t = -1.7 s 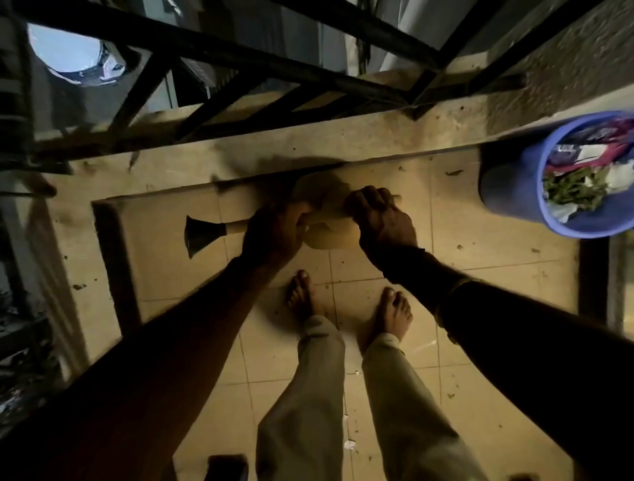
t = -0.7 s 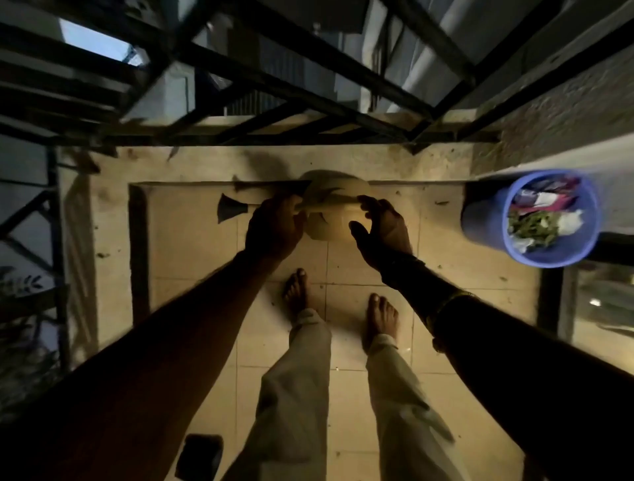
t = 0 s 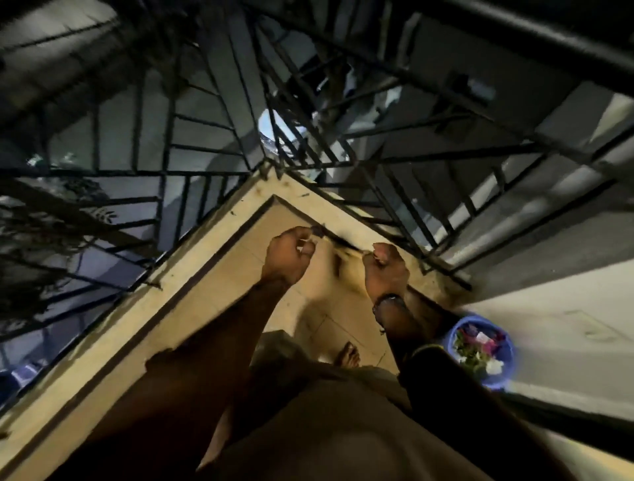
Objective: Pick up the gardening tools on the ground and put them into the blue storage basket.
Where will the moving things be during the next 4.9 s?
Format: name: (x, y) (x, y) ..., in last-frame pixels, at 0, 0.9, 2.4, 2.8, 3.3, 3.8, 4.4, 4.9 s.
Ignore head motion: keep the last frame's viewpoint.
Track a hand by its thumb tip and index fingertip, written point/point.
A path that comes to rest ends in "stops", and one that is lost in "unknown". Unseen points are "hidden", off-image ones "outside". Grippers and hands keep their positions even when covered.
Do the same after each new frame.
left hand: (313, 240)/(311, 232) (30, 446)/(25, 437) outside outside outside outside outside outside
right hand: (367, 258)/(372, 251) (78, 366)/(76, 356) outside outside outside outside outside outside

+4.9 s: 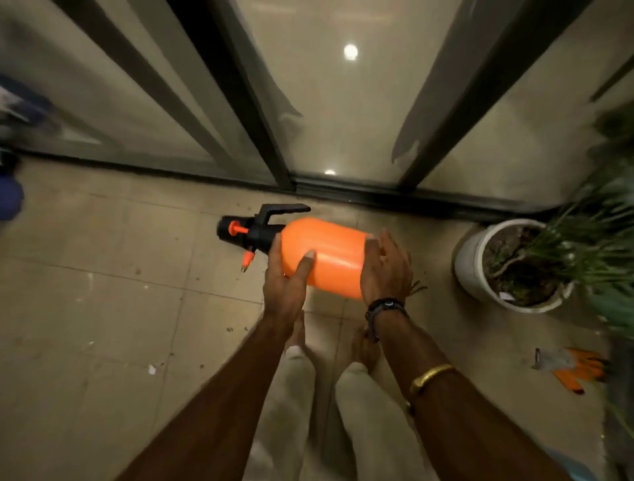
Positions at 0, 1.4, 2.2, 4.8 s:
orange pump spray bottle: (317, 255) hidden outside outside

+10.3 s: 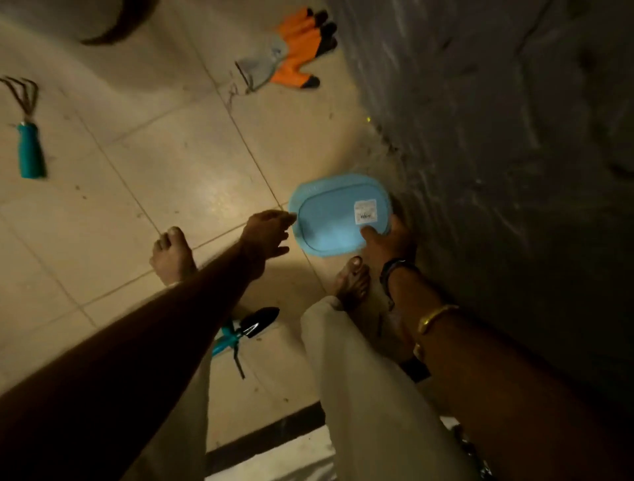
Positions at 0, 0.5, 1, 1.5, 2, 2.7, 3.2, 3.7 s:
blue storage basket: (340, 214) (335, 210) (74, 103) hidden hidden hidden hidden hidden
left hand: (294, 218)/(295, 220) (297, 205)/(288, 202) unknown
right hand: (358, 228)/(378, 215) (362, 212)/(380, 200) unknown

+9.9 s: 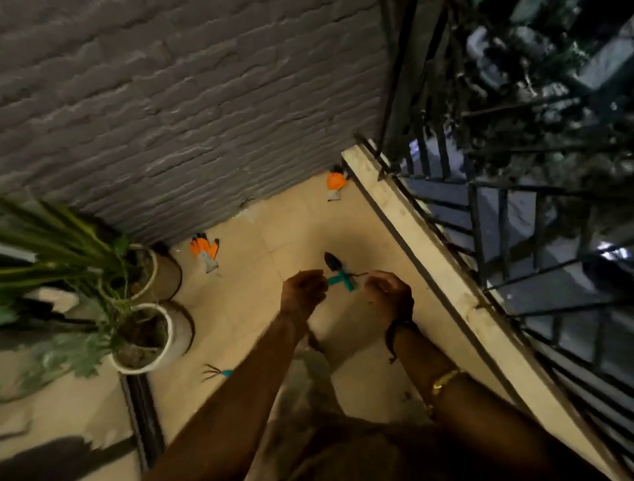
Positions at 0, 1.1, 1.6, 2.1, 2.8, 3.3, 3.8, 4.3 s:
teal-handled trowel: (340, 271) (339, 271) (363, 253) (394, 202) (508, 262) outside outside outside
teal-handled weeder: (346, 277) (345, 277) (357, 253) (382, 205) (487, 276) outside outside outside
left hand: (318, 286)/(323, 279) (335, 283)/(334, 274) unknown
right hand: (366, 283)/(367, 274) (348, 286)/(351, 282) (360, 273)/(364, 271) (388, 235)/(392, 232) (484, 307)/(508, 307) outside outside outside

